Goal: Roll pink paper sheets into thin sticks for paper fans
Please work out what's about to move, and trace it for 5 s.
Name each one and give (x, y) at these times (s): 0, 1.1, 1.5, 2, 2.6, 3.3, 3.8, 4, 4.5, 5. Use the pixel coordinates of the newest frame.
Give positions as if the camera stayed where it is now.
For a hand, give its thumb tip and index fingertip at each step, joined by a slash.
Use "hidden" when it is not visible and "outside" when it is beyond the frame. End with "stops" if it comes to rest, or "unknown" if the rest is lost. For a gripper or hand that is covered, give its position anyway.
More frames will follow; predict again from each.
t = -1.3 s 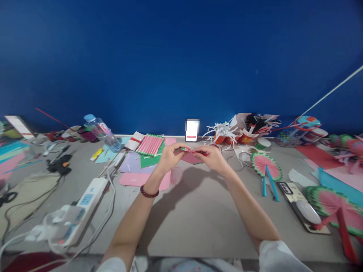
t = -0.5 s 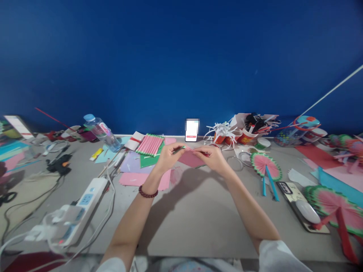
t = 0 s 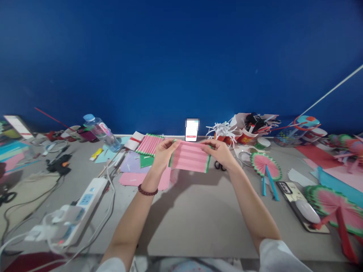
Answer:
pleated pink paper sheet with green edges: (190, 156) (194, 163) (193, 162) (194, 160) (197, 166) (199, 162) (188, 150) (181, 148) (187, 155) (190, 155)
left hand: (180, 142)/(179, 143) (188, 157)/(189, 157) (193, 157)/(189, 163) (194, 155)/(188, 163) (193, 158)/(187, 165) (186, 155)/(184, 160) (180, 144)/(181, 150) (182, 144)/(182, 149) (186, 153)/(185, 154) (193, 151)/(193, 150)
right hand: (201, 147)/(200, 144) (201, 148)/(201, 149) (200, 149)/(197, 149) (200, 149)/(198, 150) (203, 148)/(202, 148) (206, 147)/(206, 146) (194, 152)/(190, 151) (186, 159)/(183, 157) (195, 147)/(195, 140) (198, 147)/(195, 148)

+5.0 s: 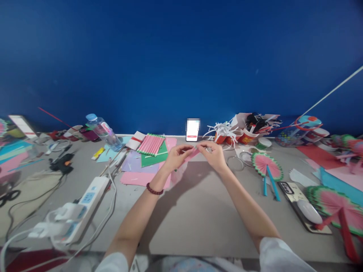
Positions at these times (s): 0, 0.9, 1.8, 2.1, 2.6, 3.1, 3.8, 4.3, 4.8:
pleated pink paper sheet with green edges: (191, 154) (191, 159) (191, 158) (191, 159) (194, 166) (193, 165) (194, 166) (192, 166) (195, 163)
left hand: (194, 150)/(194, 150) (194, 151)/(194, 150) (193, 151)/(195, 150) (193, 152)/(196, 152) (195, 153)/(198, 152) (195, 152)/(196, 156) (195, 151)/(194, 157) (195, 151)/(197, 151) (195, 153)/(197, 155)

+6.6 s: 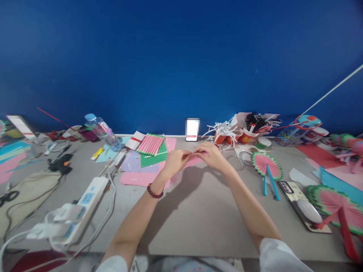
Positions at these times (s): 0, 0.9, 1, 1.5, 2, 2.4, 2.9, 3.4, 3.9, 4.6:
pleated pink paper sheet with green edges: (193, 160) (192, 158) (192, 158) (191, 155) (192, 155) (193, 153) (192, 152) stops
left hand: (194, 154)/(193, 158) (191, 153)/(190, 156) (191, 154)/(190, 155) (189, 149)/(187, 149) (192, 151)/(192, 152) (193, 153)/(194, 156) (191, 153)/(195, 153) (189, 151)/(191, 153) stops

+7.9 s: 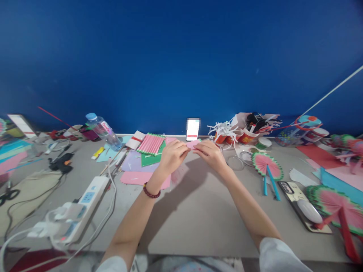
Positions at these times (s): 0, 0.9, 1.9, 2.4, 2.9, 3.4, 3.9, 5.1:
pleated pink paper sheet with green edges: (192, 145) (190, 143) (189, 143) (190, 144) (190, 141) (195, 143) (195, 138) (193, 138)
left hand: (190, 150)/(189, 152) (189, 150)/(188, 154) (189, 149)/(188, 152) (188, 148)/(187, 152) (186, 148)/(186, 151) (186, 149)/(193, 144) (192, 151)/(196, 144) (191, 151)/(193, 147)
right hand: (195, 152)/(193, 149) (196, 151)/(193, 148) (197, 151)/(194, 147) (200, 149)/(195, 148) (197, 149)/(200, 139) (198, 147)/(204, 140) (197, 148)/(198, 146) (196, 150)/(193, 149)

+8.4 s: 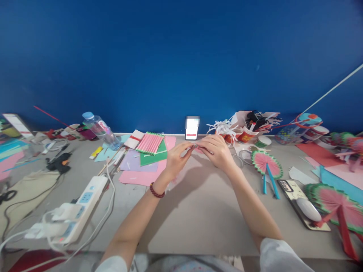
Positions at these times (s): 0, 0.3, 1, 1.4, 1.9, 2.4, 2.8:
pleated pink paper sheet with green edges: (195, 146) (196, 150) (197, 155) (197, 157) (199, 160) (190, 161) (193, 160)

